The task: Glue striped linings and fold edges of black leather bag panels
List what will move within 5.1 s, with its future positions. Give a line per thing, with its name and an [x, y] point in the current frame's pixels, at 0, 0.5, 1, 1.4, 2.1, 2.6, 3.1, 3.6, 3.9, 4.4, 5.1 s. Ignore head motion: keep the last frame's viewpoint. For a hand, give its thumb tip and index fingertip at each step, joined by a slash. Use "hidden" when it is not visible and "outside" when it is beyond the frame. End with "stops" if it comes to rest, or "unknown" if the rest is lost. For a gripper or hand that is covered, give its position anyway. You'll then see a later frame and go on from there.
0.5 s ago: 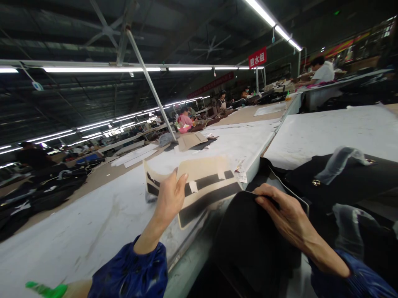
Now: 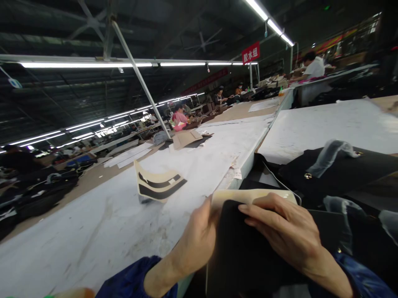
beige lining with black stripes: [239, 196] [282, 202] [284, 203] [283, 205] hidden hidden [232, 205] [232, 205] [236, 210] [239, 209] [242, 194]
black leather bag panel: [252, 252] [251, 259] [253, 262] [255, 264] [248, 265] [247, 265] [243, 257] [247, 248] [247, 252] [252, 244] [245, 265]
left hand: [229, 207]/[236, 203] [234, 221]/[248, 201] [238, 229]/[249, 200] [238, 236]/[250, 199] [236, 223]/[240, 220] [234, 219]/[234, 227] [219, 206]/[229, 215] [218, 211]/[234, 207] [223, 219]/[242, 208] [218, 222]/[236, 205] [219, 223]/[225, 230]
right hand: [250, 213]/[240, 210] [254, 216]/[237, 212] [252, 219]/[231, 214] [253, 218]/[232, 214] [248, 221]/[227, 211] [249, 221]/[228, 211] [246, 215]/[241, 203] [253, 205]/[249, 206] [252, 205]/[251, 200] [260, 196]/[256, 193] [237, 220]/[230, 223]

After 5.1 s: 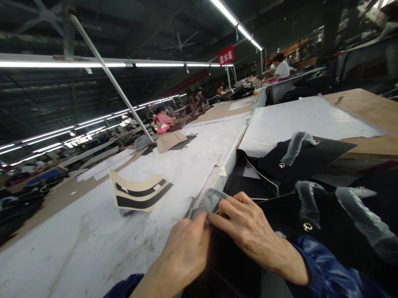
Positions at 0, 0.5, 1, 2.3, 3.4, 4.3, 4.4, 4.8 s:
beige lining with black stripes: [222, 191] [223, 183] [223, 172] [223, 182] [223, 186] [225, 189] [227, 189] hidden
black leather bag panel: [230, 261] [223, 225] [215, 227] [233, 218] [227, 228] [232, 235] [235, 234] [240, 234]
left hand: [205, 223]/[211, 230] [188, 207]/[184, 218] [189, 212]/[191, 223] [195, 206]/[203, 201] [204, 214]/[210, 222] [207, 219]/[213, 225] [207, 220]/[214, 223] [211, 223]/[219, 219]
right hand: [219, 218]/[214, 222] [245, 189]/[242, 181] [244, 170]/[242, 170] [249, 184]/[252, 176] [234, 193]/[240, 188] [240, 181]/[250, 192] [242, 181]/[251, 192] [246, 182]/[258, 192]

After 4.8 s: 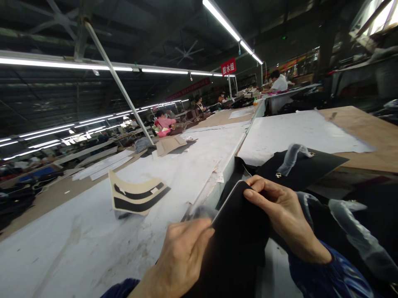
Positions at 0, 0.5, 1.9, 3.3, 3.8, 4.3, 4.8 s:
black leather bag panel: [235, 240] [227, 254] [204, 271] [199, 238] [209, 222] hidden hidden
left hand: [208, 228]/[216, 225] [210, 230]/[211, 247] [200, 232]/[206, 246] unknown
right hand: [243, 190]/[254, 200] [232, 206]/[242, 219] unknown

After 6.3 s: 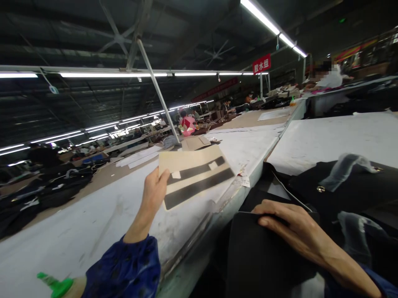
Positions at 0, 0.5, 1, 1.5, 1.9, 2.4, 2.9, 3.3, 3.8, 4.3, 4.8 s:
beige lining with black stripes: [209, 191] [238, 194] [250, 202] [253, 204] hidden hidden hidden [240, 208] [239, 209] [242, 214] [243, 206]
black leather bag panel: [264, 257] [259, 245] [258, 253] [258, 252] [258, 255] [253, 263] [254, 265] [251, 250] [254, 245] [258, 245] [255, 241]
right hand: [259, 218]/[254, 217] [264, 204]/[259, 207] [263, 213]/[246, 210] [264, 214]/[247, 210] [262, 211]/[247, 208] [252, 218]/[237, 212] [248, 221]/[232, 211] [253, 214]/[250, 203] [260, 209]/[260, 211] [259, 207]/[253, 205] [262, 202]/[257, 198]

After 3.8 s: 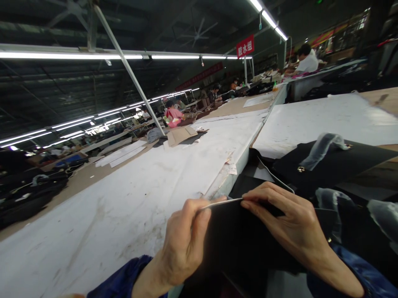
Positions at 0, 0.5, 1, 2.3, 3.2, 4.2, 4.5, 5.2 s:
beige lining with black stripes: [224, 202] [228, 207] [228, 198] hidden [236, 182] [249, 176] [240, 176] [241, 185]
black leather bag panel: [239, 240] [244, 240] [241, 235] [234, 248] [237, 241] [236, 230] [239, 230] [234, 238]
left hand: [204, 212]/[217, 202] [210, 223]/[222, 205] [200, 213]/[212, 198] [207, 213]/[209, 225] [200, 225]/[201, 236] [207, 207]/[211, 204] [218, 215]/[220, 200] [219, 212]/[212, 222]
right hand: [245, 200]/[245, 202] [244, 198]/[239, 196] [247, 192]/[242, 187] [241, 213]/[232, 205] [266, 180]/[262, 183] [265, 187]/[263, 179] [257, 180]/[257, 180] [251, 193]/[258, 197]

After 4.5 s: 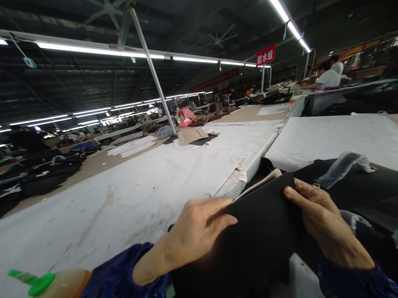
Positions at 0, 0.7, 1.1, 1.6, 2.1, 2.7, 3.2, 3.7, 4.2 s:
beige lining with black stripes: [260, 183] [261, 191] [256, 187] [257, 193] [258, 199] hidden hidden hidden hidden
black leather bag panel: [255, 236] [250, 242] [257, 242] [256, 246] [259, 249] [269, 251] [269, 252] [258, 261] [261, 262]
left hand: [236, 217]/[237, 203] [235, 215]/[228, 224] [239, 219]/[239, 226] [238, 218]/[236, 225] [238, 221]/[237, 232] [240, 230]/[244, 245] [242, 230]/[242, 241] [244, 232]/[242, 242] [244, 237]/[244, 251]
right hand: [277, 190]/[275, 189] [272, 200]/[276, 206] [264, 199]/[266, 201] [264, 207]/[270, 216] [270, 200]/[275, 210] [275, 208]/[287, 219] [275, 203]/[282, 215] [267, 212]/[277, 226] [264, 215]/[271, 209]

